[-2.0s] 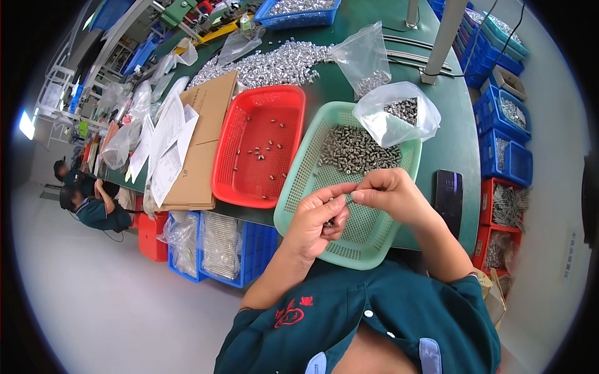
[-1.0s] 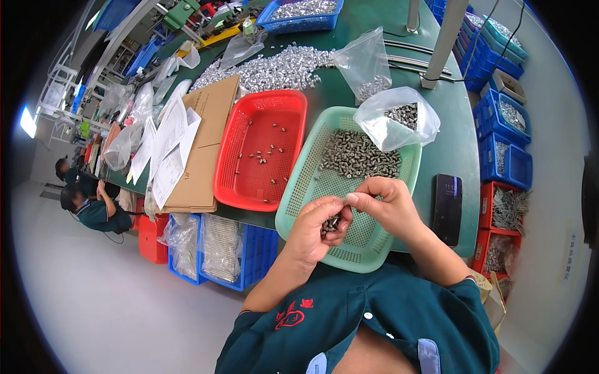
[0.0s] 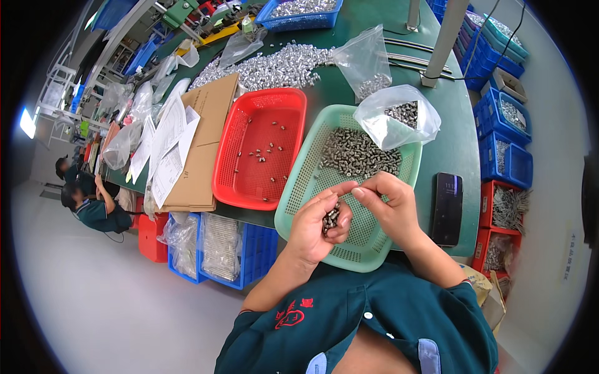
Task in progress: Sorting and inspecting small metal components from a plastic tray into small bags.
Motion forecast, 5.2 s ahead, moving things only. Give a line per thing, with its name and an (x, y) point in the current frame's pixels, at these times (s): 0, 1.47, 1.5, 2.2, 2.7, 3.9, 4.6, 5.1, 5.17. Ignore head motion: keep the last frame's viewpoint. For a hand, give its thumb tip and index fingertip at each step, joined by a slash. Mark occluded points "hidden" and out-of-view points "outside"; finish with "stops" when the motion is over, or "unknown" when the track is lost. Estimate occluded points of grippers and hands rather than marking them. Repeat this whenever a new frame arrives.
left hand: (333, 196)/(353, 186) (331, 198)/(350, 186) (331, 198)/(350, 186) (333, 204)/(352, 185) (337, 200)/(343, 213) (327, 192)/(347, 197) (332, 200)/(346, 196) (336, 202)/(351, 191) (337, 202)/(352, 189)
right hand: (357, 191)/(362, 191) (360, 191)/(366, 192) (359, 191)/(364, 192) (356, 195)/(361, 204) (359, 192)/(365, 193) stops

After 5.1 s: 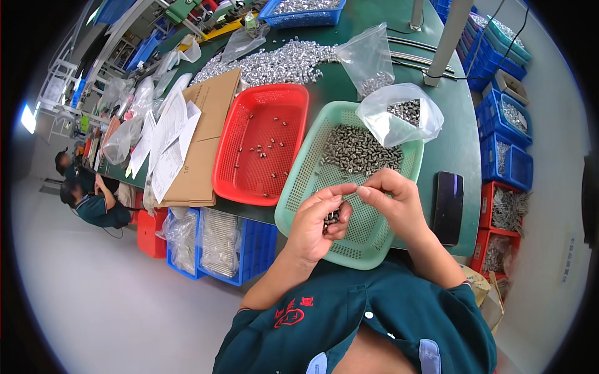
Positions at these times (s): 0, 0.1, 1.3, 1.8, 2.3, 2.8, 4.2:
handful of small metal parts: (331, 218) (333, 217) (335, 221) (338, 232) (331, 213) (329, 216) (307, 197)
thin metal gauge pin: (352, 194) (353, 193) (356, 199) (364, 202) (350, 199) (355, 192) (370, 180)
left hand: (337, 199)/(352, 188) (338, 199)/(353, 186) (344, 197)/(348, 209) (352, 212)/(352, 228) (334, 188)/(347, 198) (336, 193)/(347, 198) (295, 173)/(320, 169)
right hand: (361, 195)/(364, 190) (363, 194)/(365, 192) (365, 193)/(373, 192) (370, 192)/(370, 199) (359, 201)/(366, 197) (364, 195)/(370, 191) (376, 178)/(382, 183)

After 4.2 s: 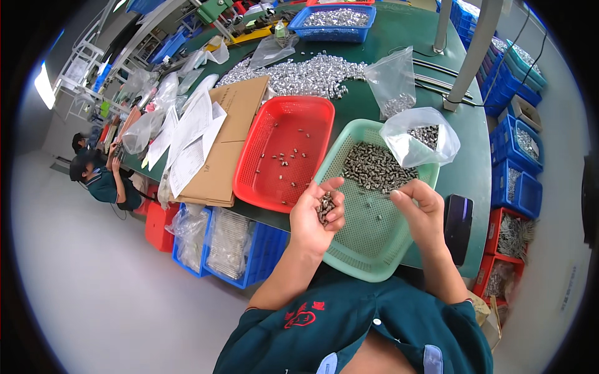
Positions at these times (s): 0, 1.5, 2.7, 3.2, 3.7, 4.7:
handful of small metal parts: (325, 207) (347, 225) (348, 225) (351, 227) (347, 227) (347, 232)
thin metal gauge pin: (387, 196) (370, 204) (386, 195) (371, 207) stops
left hand: (315, 183)/(340, 181) (351, 199)/(359, 209) (346, 193)/(366, 212) (354, 204)/(370, 205) (356, 203)/(354, 206) (364, 211)/(365, 207)
right hand: (392, 194)/(398, 199) (383, 199)/(380, 204) (393, 191)/(398, 196) (380, 208)/(386, 207) (378, 211)/(385, 210) (375, 209)/(382, 210)

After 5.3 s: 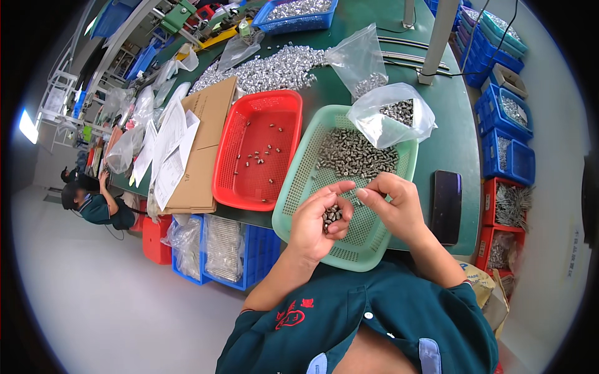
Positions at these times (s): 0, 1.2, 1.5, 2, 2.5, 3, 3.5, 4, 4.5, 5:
handful of small metal parts: (331, 215) (331, 221) (329, 214) (330, 218) (329, 224) (332, 223) (331, 228) (325, 219) (328, 218) (331, 223)
thin metal gauge pin: (352, 193) (347, 193) (358, 183) (354, 195) (348, 203) (352, 196) (353, 207) (350, 201) (350, 197) (357, 199)
left hand: (329, 191)/(350, 185) (331, 190)/(346, 204) (326, 191)/(338, 195) (332, 194)/(344, 192) (336, 198)/(339, 198) (332, 193)/(342, 203) (341, 207)/(347, 222) (330, 195)/(346, 196) (332, 194)/(348, 195) (341, 200)/(352, 204)
right hand: (361, 193)/(370, 194) (355, 191)/(358, 194) (369, 180)/(376, 177) (362, 193)/(366, 191) (358, 201)/(363, 199) (360, 193)/(365, 195) (359, 203)/(364, 201) (360, 202)/(368, 200) (360, 198)/(366, 195) (364, 195)/(373, 194)

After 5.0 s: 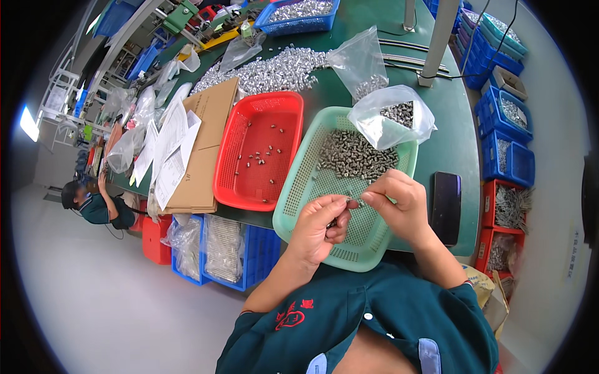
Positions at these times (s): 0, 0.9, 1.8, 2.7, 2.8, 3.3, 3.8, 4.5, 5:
handful of small metal parts: (331, 223) (331, 225) (323, 208) (330, 222) (328, 222) (328, 223) (324, 229) (324, 221) (328, 222)
thin metal gauge pin: (357, 199) (354, 200) (355, 192) (344, 202) (345, 198) (351, 198) (363, 191) (349, 199) (352, 199)
left hand: (341, 201)/(352, 204) (339, 202)/(347, 214) (318, 184)/(340, 185) (335, 194)/(355, 187) (334, 194)/(354, 186) (335, 196)/(343, 211) (340, 207)/(346, 216) (336, 198)/(341, 195) (338, 200)/(343, 198)
right hand: (364, 196)/(373, 194) (360, 196)/(368, 195) (363, 189)/(368, 191) (355, 202)/(361, 200) (354, 201)/(359, 197) (361, 189)/(364, 194) (369, 185)/(375, 190) (359, 195)/(366, 193) (360, 200)/(372, 202)

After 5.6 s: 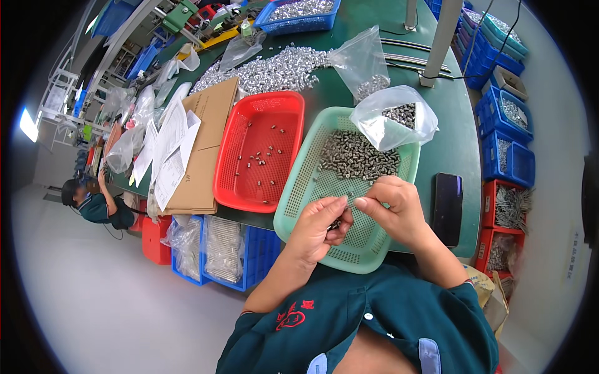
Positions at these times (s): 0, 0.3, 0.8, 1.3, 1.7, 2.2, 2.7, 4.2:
handful of small metal parts: (334, 224) (335, 225) (336, 229) (330, 216) (295, 196) (331, 212) stops
thin metal gauge pin: (351, 204) (356, 202) (354, 208) (372, 182) (368, 192) (357, 195) (353, 196) (365, 179)
left hand: (341, 201)/(346, 214) (342, 199)/(346, 211) (345, 203)/(350, 222) (330, 194)/(340, 211) (276, 169)/(302, 173) (331, 191)/(343, 190) (335, 192)/(342, 196) (332, 195)/(343, 195)
right hand: (360, 204)/(372, 204) (362, 196)/(368, 194) (359, 202)/(367, 202) (377, 177)/(378, 188) (374, 185)/(374, 195) (365, 192)/(369, 194) (364, 191)/(369, 192) (373, 181)/(385, 188)

